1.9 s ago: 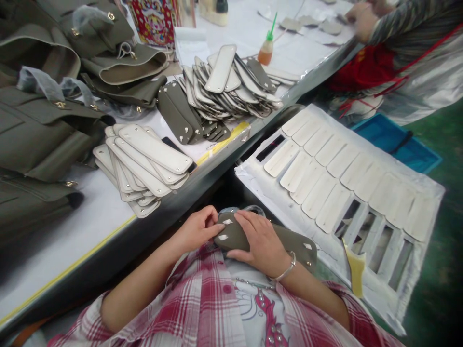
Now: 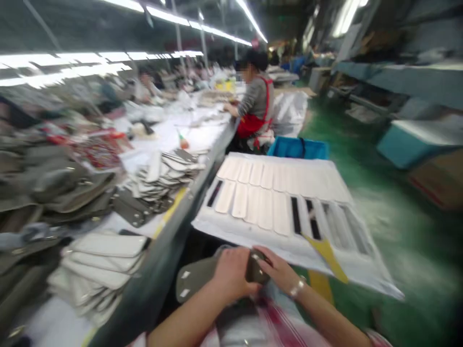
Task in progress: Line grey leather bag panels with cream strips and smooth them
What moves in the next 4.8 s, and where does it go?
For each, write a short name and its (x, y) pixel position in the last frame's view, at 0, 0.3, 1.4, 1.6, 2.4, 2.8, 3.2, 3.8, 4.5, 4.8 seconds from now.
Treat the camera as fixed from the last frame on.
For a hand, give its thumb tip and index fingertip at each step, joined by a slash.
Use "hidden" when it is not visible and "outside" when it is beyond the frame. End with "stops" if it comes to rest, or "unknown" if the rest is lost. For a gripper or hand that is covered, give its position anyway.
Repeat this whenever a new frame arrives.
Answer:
grey leather bag with studded base: (221, 275) (219, 268) (208, 254) (214, 259) (214, 272) (223, 273) (223, 275) (216, 273) stops
left hand: (259, 288)/(252, 255) (228, 297)/(218, 248) (211, 258)/(211, 254) (209, 265)/(211, 255) (209, 258)/(208, 242) (223, 273)/(216, 245) (254, 288)/(240, 252) (250, 276)/(244, 249) (254, 272)/(249, 249) (257, 275)/(250, 247)
right hand: (261, 259)/(252, 248) (239, 275)/(231, 248) unknown

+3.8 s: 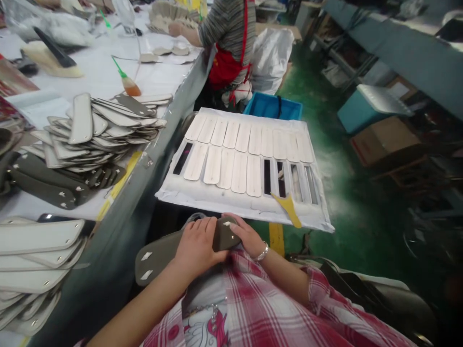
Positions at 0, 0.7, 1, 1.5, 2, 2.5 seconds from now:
left hand: (224, 248)/(218, 221) (228, 243)/(223, 220) (231, 245)/(225, 218) (231, 244)/(225, 217) (233, 242)/(228, 215) (239, 255)/(237, 225)
right hand: (231, 225)/(225, 216) (233, 231)/(225, 215) (244, 219)/(244, 225) (233, 221)/(239, 230) (235, 223)/(241, 229) (245, 236)/(251, 247)

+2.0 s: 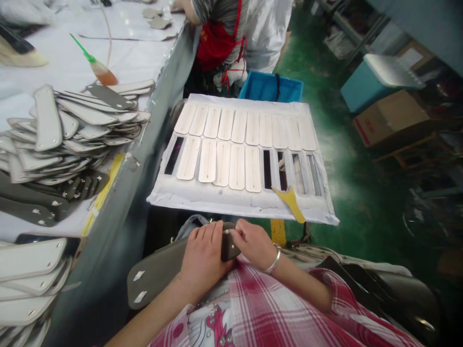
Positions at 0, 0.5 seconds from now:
grey leather bag with studded base: (181, 264) (189, 271)
left hand: (231, 252)/(224, 222) (238, 267)/(235, 234)
right hand: (232, 230)/(239, 236) (244, 245)/(251, 257)

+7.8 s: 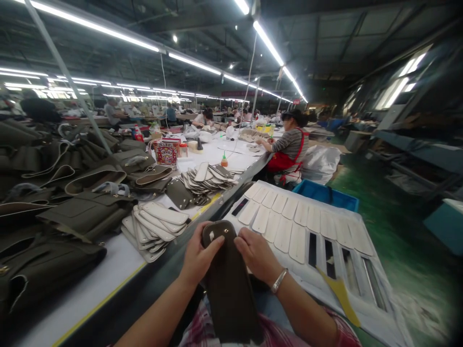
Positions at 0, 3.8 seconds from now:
left hand: (220, 236)/(212, 225) outside

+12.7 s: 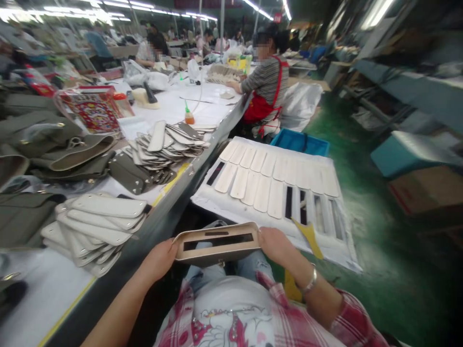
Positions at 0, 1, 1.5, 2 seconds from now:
left hand: (176, 243)/(179, 250) (178, 247)/(182, 242) (181, 216)/(179, 214) (204, 196)/(200, 199)
right hand: (257, 234)/(259, 241) (260, 234)/(258, 241) (251, 198)/(250, 201) (241, 180)/(238, 183)

